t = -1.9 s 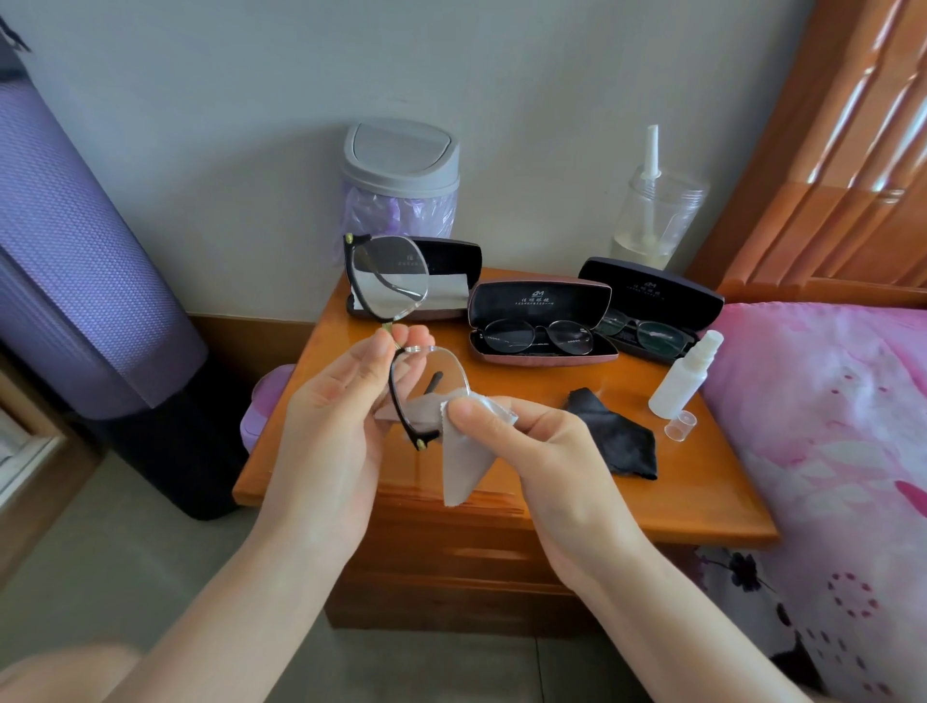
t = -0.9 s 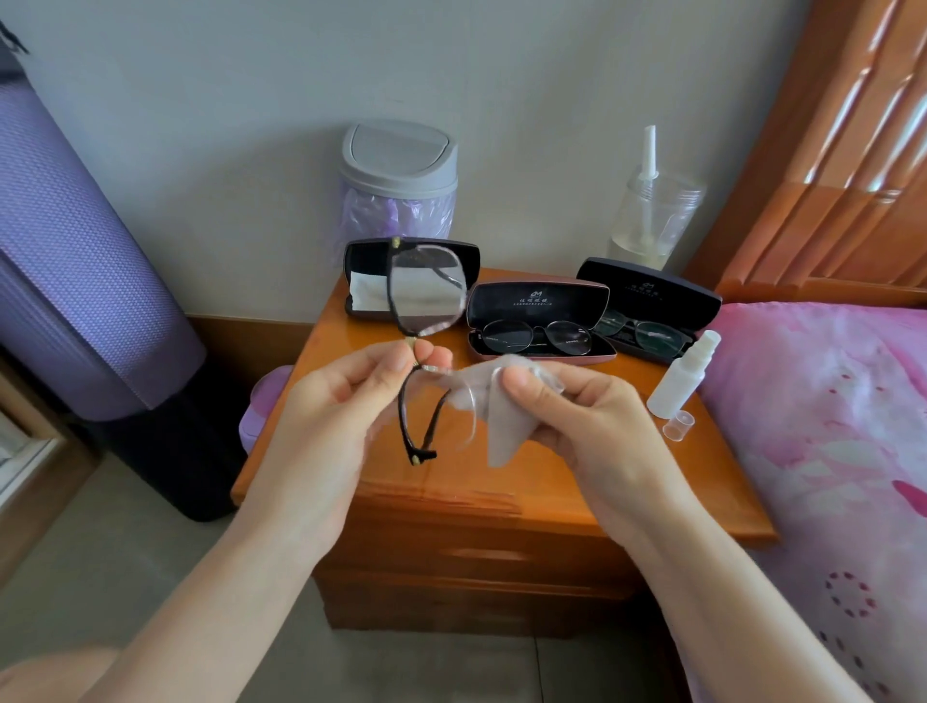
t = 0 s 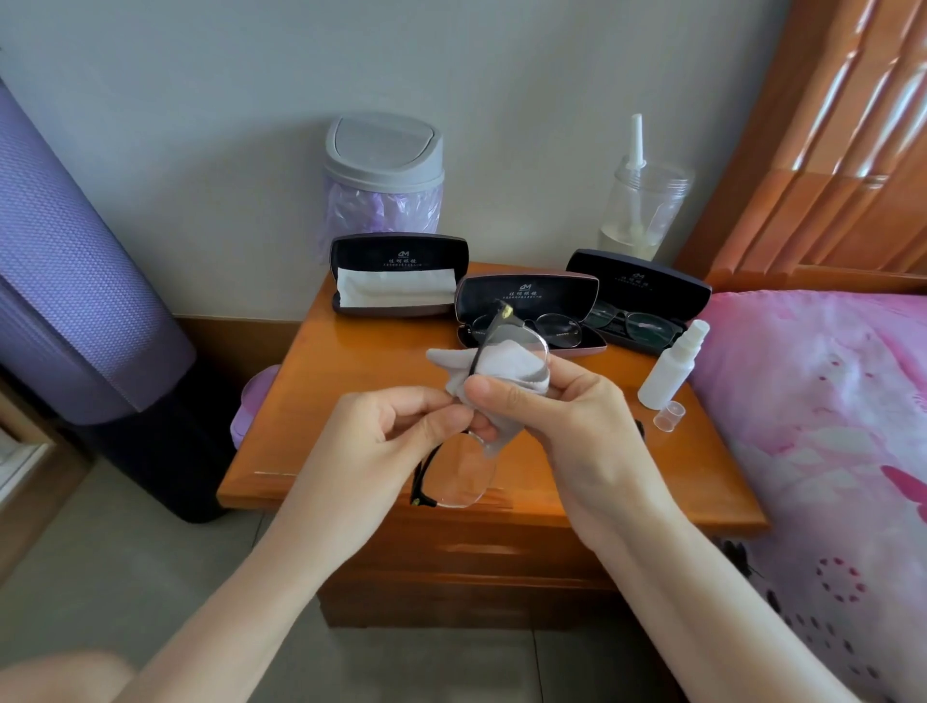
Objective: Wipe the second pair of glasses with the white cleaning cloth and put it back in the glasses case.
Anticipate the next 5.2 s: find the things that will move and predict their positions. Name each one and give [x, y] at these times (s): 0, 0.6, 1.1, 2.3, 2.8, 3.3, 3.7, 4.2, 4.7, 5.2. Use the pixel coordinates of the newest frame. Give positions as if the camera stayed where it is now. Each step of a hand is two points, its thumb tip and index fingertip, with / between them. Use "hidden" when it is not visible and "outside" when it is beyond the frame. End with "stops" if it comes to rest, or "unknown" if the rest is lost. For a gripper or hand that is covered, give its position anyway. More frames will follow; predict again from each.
half-rim glasses with gold bridge: [478, 413] [489, 421] [474, 403] [479, 408] [470, 406] [493, 421] [485, 416] [478, 401] [481, 405] [479, 394]
white cleaning cloth: [492, 380] [518, 366] [488, 382] [514, 375] [484, 403] [513, 377] [499, 391] [495, 392] [493, 405] [490, 382]
left hand: [474, 410]/[501, 413] [495, 411]/[522, 430] [470, 398]/[491, 390] [474, 391]/[495, 400] [466, 397]/[490, 380] [493, 420]/[514, 409] [484, 410]/[508, 403] [462, 391]/[474, 372] [479, 399]/[485, 369] [475, 392]/[467, 344]
right hand: [477, 387]/[468, 368] [543, 325]/[501, 344] [472, 380]/[460, 367] [544, 329]/[494, 356] [472, 385]/[458, 384] [531, 329]/[494, 347] [495, 362]/[470, 368] [483, 368]/[472, 365] [496, 366]/[471, 365] [498, 366]/[472, 358]

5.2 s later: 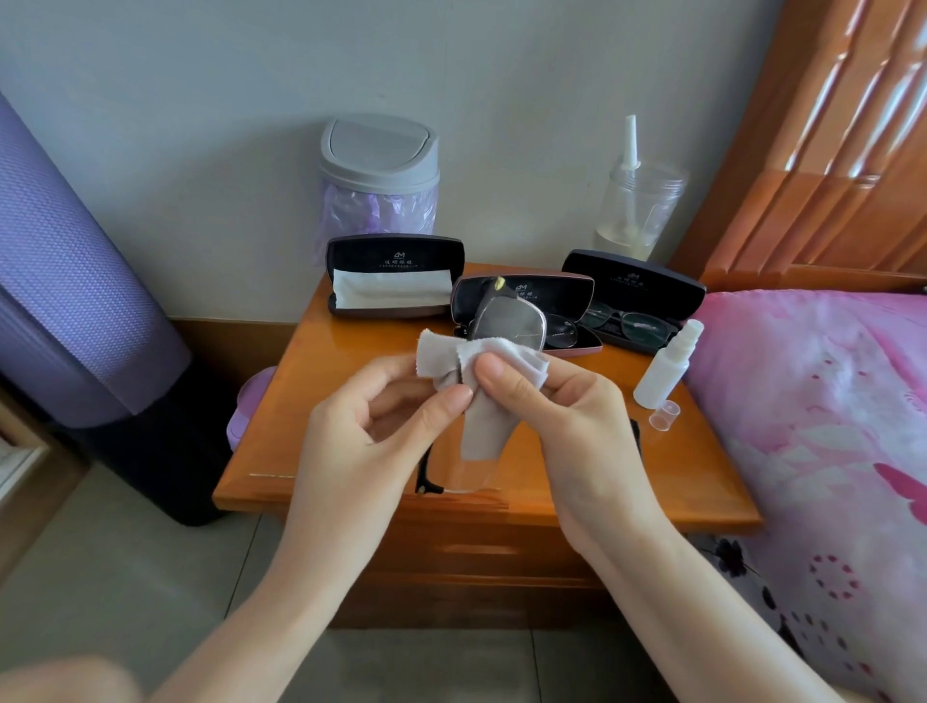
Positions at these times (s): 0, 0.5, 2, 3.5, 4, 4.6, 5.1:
half-rim glasses with gold bridge: [475, 394] [478, 392] [477, 396] [493, 415] [481, 406] [466, 396] [451, 387]
white cleaning cloth: [485, 383] [496, 380] [486, 373] [519, 365] [513, 355] [516, 362] [483, 387]
left hand: [471, 392]/[463, 345] [470, 397]/[473, 376] [472, 399]/[492, 386] [487, 414]/[501, 403] [474, 402]/[486, 385] [456, 395]/[480, 379] [442, 382]/[467, 372]
right hand: [494, 367]/[468, 359] [498, 368]/[471, 362] [477, 387]/[464, 373] [509, 345]/[507, 355] [536, 332]/[500, 342] [545, 333]/[500, 352] [472, 380]/[464, 375]

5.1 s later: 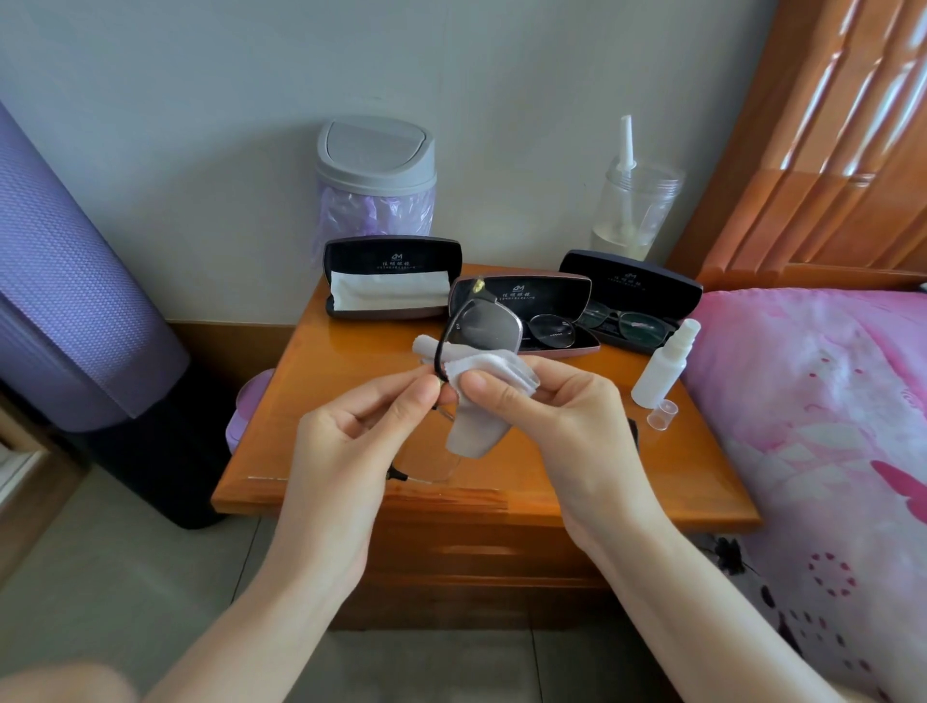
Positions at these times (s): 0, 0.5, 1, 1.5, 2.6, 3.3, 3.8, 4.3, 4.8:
half-rim glasses with gold bridge: [448, 388] [462, 395] [459, 390] [461, 394] [465, 398] [464, 398] [483, 414] [465, 404] [482, 414]
white cleaning cloth: [479, 388] [482, 390] [492, 381] [486, 381] [504, 370] [487, 386] [511, 367] [487, 384] [512, 360]
left hand: [438, 384]/[464, 373] [458, 395]/[479, 387] [443, 385]/[471, 382] [452, 390]/[476, 385] [454, 389]/[476, 396] [458, 394]/[479, 389] [482, 408]/[500, 414] [462, 399]/[479, 388] [478, 410]/[486, 387]
right hand: [469, 382]/[461, 376] [465, 385]/[457, 363] [481, 380]/[473, 374] [479, 381]/[465, 377] [513, 346]/[481, 360] [468, 388]/[460, 370] [511, 349]/[486, 350] [466, 386]/[460, 374] [513, 329]/[493, 350]

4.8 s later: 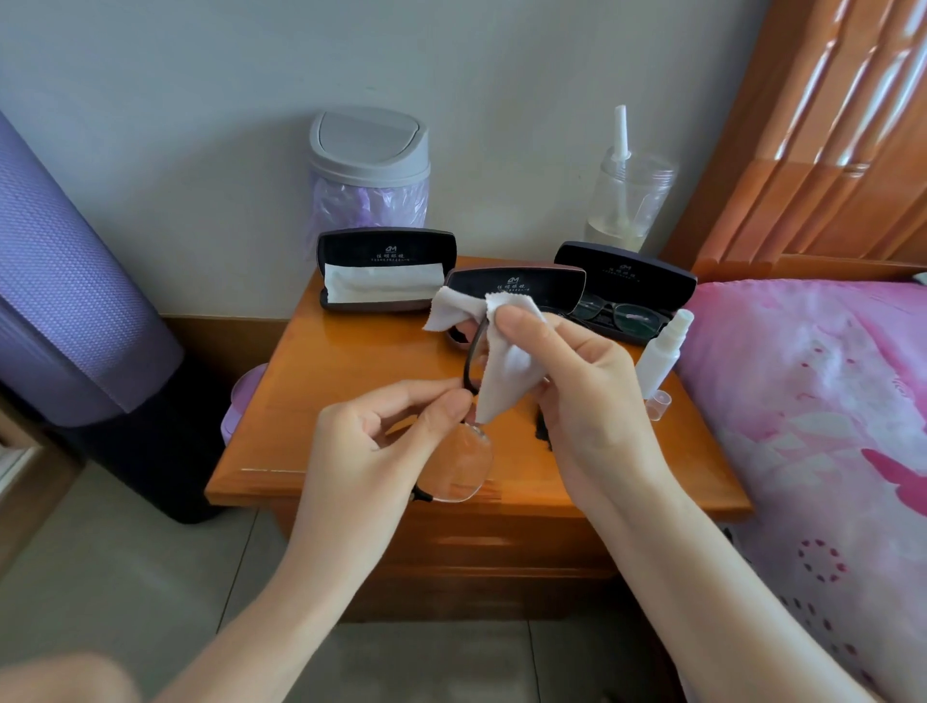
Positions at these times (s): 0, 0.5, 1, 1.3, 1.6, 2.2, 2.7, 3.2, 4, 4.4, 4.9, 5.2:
half-rim glasses with gold bridge: [474, 403] [447, 383] [447, 383] [449, 388] [448, 379] [447, 392] [439, 382] [423, 377] [411, 366] [430, 352] [431, 329] [422, 350]
white cleaning cloth: [503, 348] [498, 355] [470, 376] [469, 381] [482, 373] [508, 354] [538, 346] [514, 426] stops
left hand: [469, 399]/[478, 376] [427, 363]/[442, 345] [440, 378]/[460, 368] [442, 382]/[463, 372] [433, 367]/[458, 373] [438, 378]/[458, 393] [435, 368]/[452, 369] [421, 368]/[436, 356] [418, 362]/[426, 338] [347, 306]/[378, 288] [312, 310]/[353, 323] [319, 325]/[352, 331]
right hand: [505, 318]/[485, 339] [521, 327]/[483, 347] [459, 368]/[448, 369] [454, 373]/[446, 373] [469, 375]/[461, 365] [517, 331]/[498, 341] [532, 311]/[520, 346] [529, 299]/[498, 272] [514, 341]/[491, 317] [539, 313]/[522, 295] [543, 304]/[526, 291] [515, 328]/[490, 317]

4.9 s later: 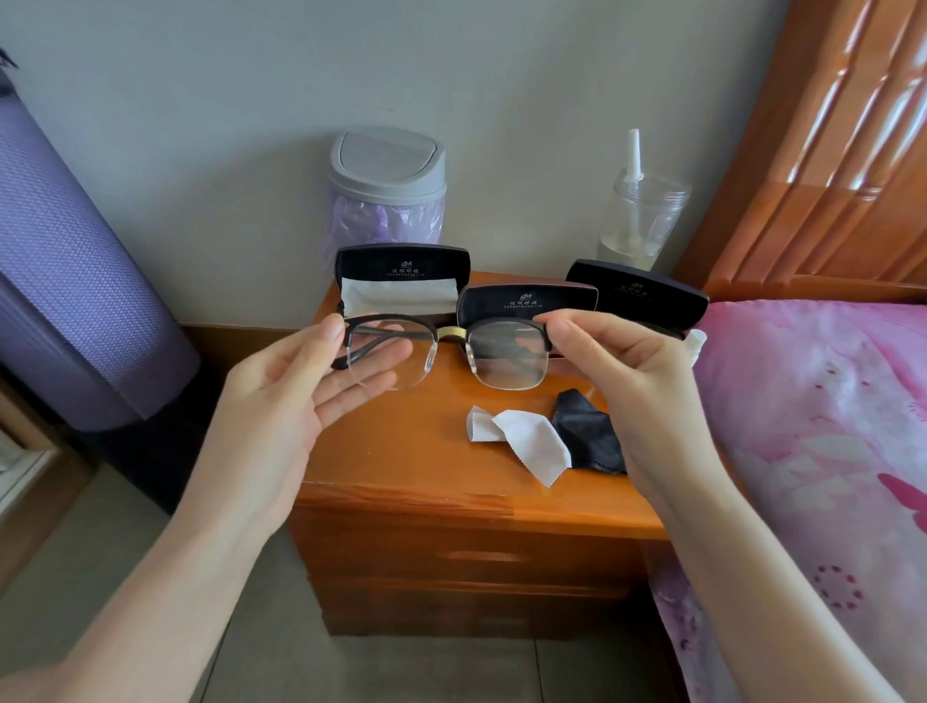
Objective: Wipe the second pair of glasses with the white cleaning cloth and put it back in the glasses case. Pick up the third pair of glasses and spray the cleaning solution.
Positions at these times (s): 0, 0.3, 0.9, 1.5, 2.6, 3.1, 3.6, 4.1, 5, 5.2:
half-rim glasses with gold bridge: [449, 346] [438, 366] [398, 351] [397, 259] [405, 296] stops
black full-rim glasses: [625, 331] [625, 331] [625, 331] [625, 331] [625, 331] [625, 331] [625, 331] [661, 325] [519, 316] [518, 330]
left hand: [335, 325]/[373, 339] [340, 340]/[371, 346] [307, 327]/[340, 333] [358, 359]/[366, 348] [411, 380]/[412, 349] [498, 392]/[508, 360] [515, 400]/[523, 370] [507, 401]/[515, 368] [485, 376]/[435, 272] [480, 370]/[448, 285]
right hand: [559, 323]/[542, 311] [530, 346]/[506, 335] [414, 376]/[408, 321] [417, 275]/[412, 253] [507, 228]/[500, 225] [705, 335]/[691, 328] [681, 330]/[667, 326] [730, 315]/[710, 317] [607, 293]/[589, 291] [605, 312]/[584, 315]

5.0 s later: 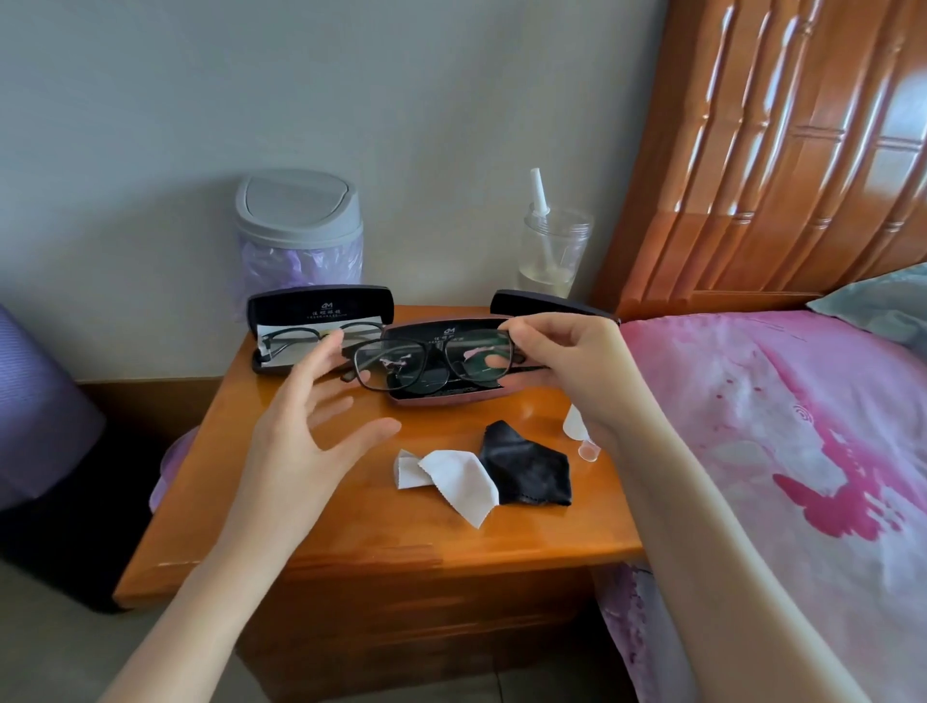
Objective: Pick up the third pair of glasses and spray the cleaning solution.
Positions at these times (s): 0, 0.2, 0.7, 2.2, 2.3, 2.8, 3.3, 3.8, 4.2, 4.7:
black full-rim glasses: [432, 359] [432, 374] [424, 383] [387, 382] [391, 385] [394, 402] [379, 388] [364, 374] stops
small white spray bottle: [577, 422] [577, 422] [577, 422] [577, 422] [577, 422] [577, 422] [587, 364] [550, 379] [528, 397] [517, 401]
left hand: [399, 426]/[342, 322] [393, 421]/[354, 337] [403, 436]/[363, 348] [345, 441]/[309, 351] [347, 440]/[320, 349] [357, 459]/[339, 369] [347, 451]/[322, 362] [337, 432]/[305, 352] stops
right hand: [516, 329]/[500, 328] [516, 348]/[498, 351] [515, 359]/[491, 364] [491, 338]/[462, 371] [497, 343]/[461, 361] [620, 335]/[635, 312] [578, 351]/[585, 343] [549, 336]/[515, 272] [507, 363]/[482, 291] [500, 370]/[478, 291]

